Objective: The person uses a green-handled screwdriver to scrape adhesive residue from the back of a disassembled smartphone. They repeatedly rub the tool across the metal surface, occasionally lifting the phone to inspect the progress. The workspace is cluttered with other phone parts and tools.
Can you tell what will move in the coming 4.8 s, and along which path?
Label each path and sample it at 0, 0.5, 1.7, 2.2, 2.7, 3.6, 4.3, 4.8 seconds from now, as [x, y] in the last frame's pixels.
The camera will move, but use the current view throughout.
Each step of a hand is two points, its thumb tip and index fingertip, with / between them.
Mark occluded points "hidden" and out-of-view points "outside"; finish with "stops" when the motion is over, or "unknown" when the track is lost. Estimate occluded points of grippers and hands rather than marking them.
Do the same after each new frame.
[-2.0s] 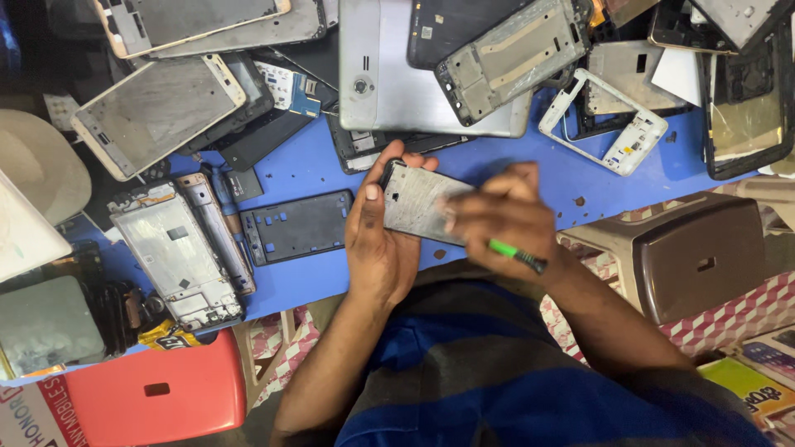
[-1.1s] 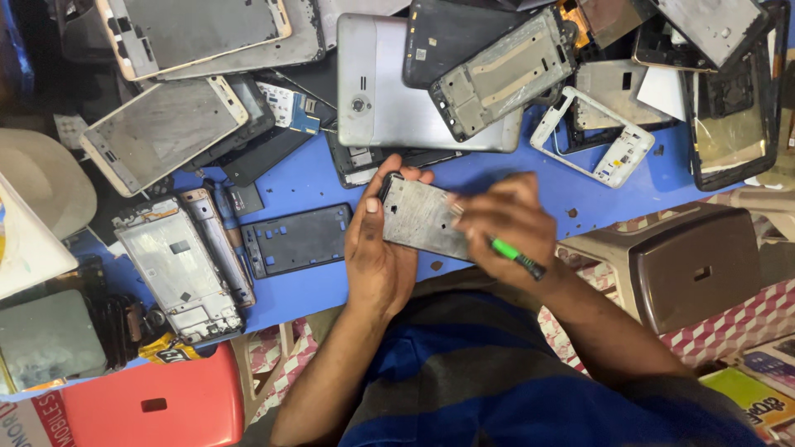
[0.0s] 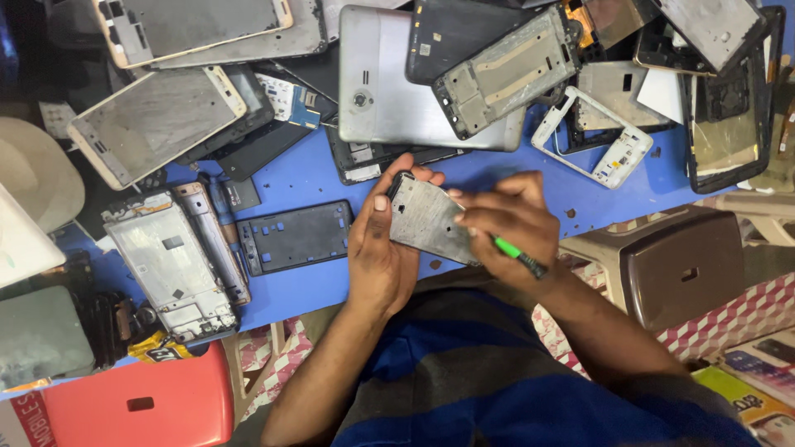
green-handled screwdriver: [503, 245] [490, 271] [497, 267] [499, 249] [508, 258] [507, 258] [505, 254] [493, 260]
left hand: [376, 198]/[406, 161] [379, 199]/[412, 162] [391, 198]/[419, 163] stops
right hand: [461, 243]/[456, 235] [456, 259]/[446, 251] [459, 241]/[449, 232] [461, 233]/[449, 226] [475, 236]/[462, 228] [474, 233]/[460, 226] [466, 235]/[452, 229] [462, 232]/[469, 232]

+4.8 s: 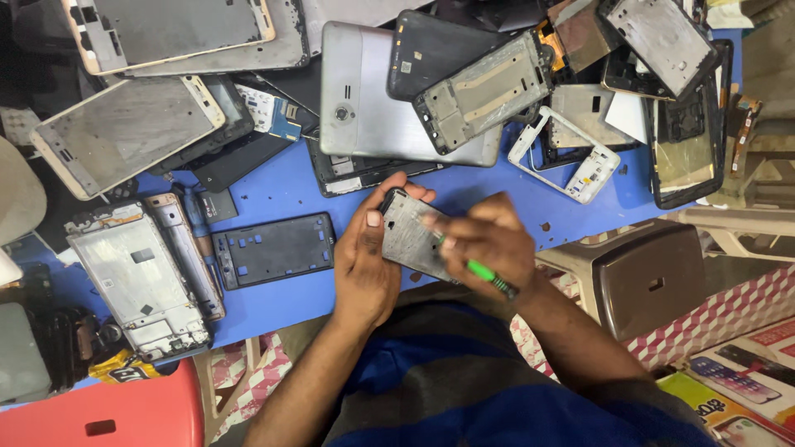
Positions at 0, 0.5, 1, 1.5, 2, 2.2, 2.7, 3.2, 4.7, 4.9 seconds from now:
green-handled screwdriver: [476, 268] [478, 277] [491, 256] [486, 271] [481, 273] [478, 278] [481, 267] [477, 288] [477, 271] [477, 272]
right hand: [444, 241]/[451, 241] [446, 248]/[452, 250] [452, 240]/[462, 241] [451, 249]/[461, 248] [440, 256]/[438, 249] [438, 258]/[434, 252] [438, 256]/[437, 250] [435, 267]/[431, 261] [441, 247]/[432, 240] [441, 244]/[433, 238]

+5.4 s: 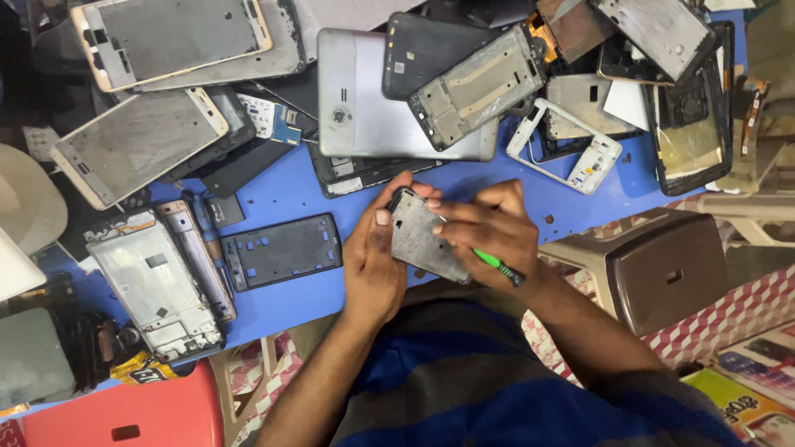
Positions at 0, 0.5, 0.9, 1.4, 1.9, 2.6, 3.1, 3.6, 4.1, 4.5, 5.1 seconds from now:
green-handled screwdriver: [483, 256] [485, 264] [492, 260] [484, 271] [483, 270] [490, 279] [499, 264] [498, 270] [500, 269] [486, 293] [487, 289]
right hand: [440, 246]/[437, 238] [448, 247]/[439, 240] [452, 241]/[443, 237] [452, 248]/[440, 237] [451, 246]/[441, 236] [460, 253]/[449, 250] [459, 253]/[455, 247] [466, 251]/[456, 246] [464, 256]/[455, 253] [447, 275]/[436, 274] [448, 268]/[438, 270]

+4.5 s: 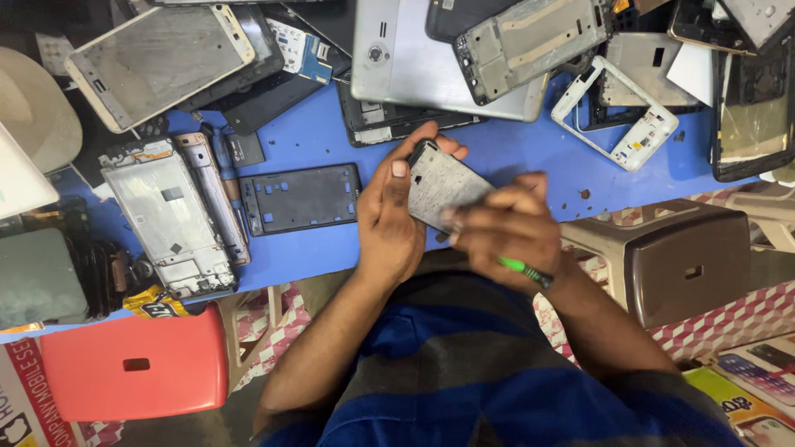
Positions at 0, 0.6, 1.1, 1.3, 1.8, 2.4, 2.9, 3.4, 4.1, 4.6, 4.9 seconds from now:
green-handled screwdriver: [508, 262] [510, 258] [513, 252] [507, 262] [489, 267] [494, 240] [499, 232] [501, 240] [502, 241] [505, 247] [509, 240]
left hand: [395, 164]/[429, 130] [396, 164]/[430, 130] [395, 164]/[427, 127] [389, 164]/[429, 129] [381, 166]/[429, 130] stops
right hand: [468, 240]/[457, 238] [469, 233]/[460, 233] [470, 232]/[460, 229] [467, 237]/[454, 235] [448, 236]/[433, 234] [446, 224]/[448, 225] [457, 209]/[454, 208] [457, 216]/[454, 218] [459, 210]/[458, 211] stops

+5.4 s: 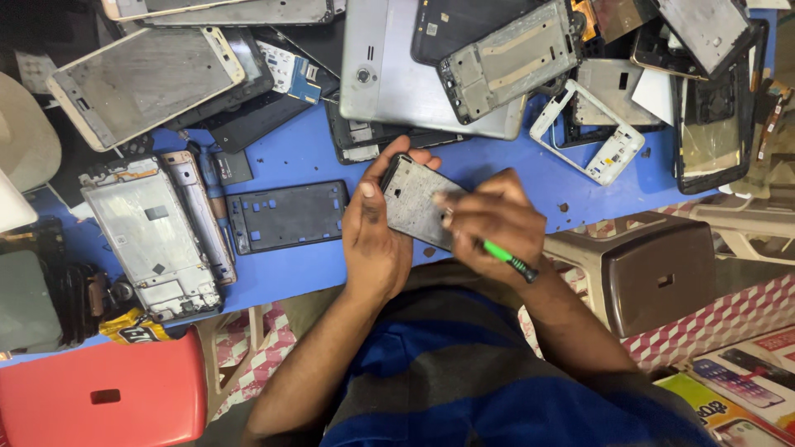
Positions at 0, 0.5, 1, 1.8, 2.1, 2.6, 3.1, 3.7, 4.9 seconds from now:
disassembled phone with gray metal plate: [429, 206] [429, 204] [431, 201] [442, 202] [444, 198] [437, 183] [449, 190] [459, 205] [457, 224]
green-handled screwdriver: [494, 250] [495, 254] [490, 252] [524, 232] [566, 193] [600, 187] [582, 260] [572, 196] [542, 180]
left hand: [362, 185]/[402, 142] [363, 182]/[401, 140] [366, 181]/[401, 139] [374, 177]/[410, 136] [381, 175]/[406, 134] [385, 190]/[379, 145] [394, 213]/[399, 164] [401, 231]/[425, 184] [414, 229]/[412, 195]
right hand: [449, 226]/[446, 230] [452, 222]/[451, 224] [448, 222]/[444, 222] [485, 198]/[489, 195] [547, 176]/[536, 167] [602, 173]/[589, 147] [562, 254]/[585, 242] [557, 216]/[576, 205] [679, 446]/[680, 417]

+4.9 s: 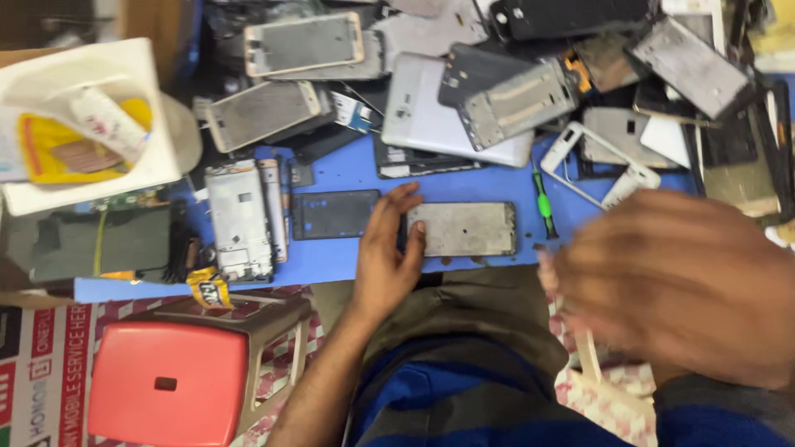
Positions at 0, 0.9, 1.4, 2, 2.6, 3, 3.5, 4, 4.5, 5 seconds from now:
left hand: [417, 224]/[416, 198] [407, 228]/[412, 209] [409, 224]/[417, 206] [410, 224]/[414, 204] [413, 233]/[417, 218] [409, 226]/[414, 208] [407, 226]/[413, 207] [411, 228]/[415, 212] [433, 231]/[434, 211] [440, 250]/[433, 191]
right hand: [576, 333]/[561, 292] [653, 390]/[685, 383] [718, 446]/[746, 411] [627, 407]/[639, 382] [639, 363]/[644, 350] [741, 440]/[685, 401] outside/[777, 420] outside/[725, 419] outside/[707, 417] [766, 346]/[727, 321]

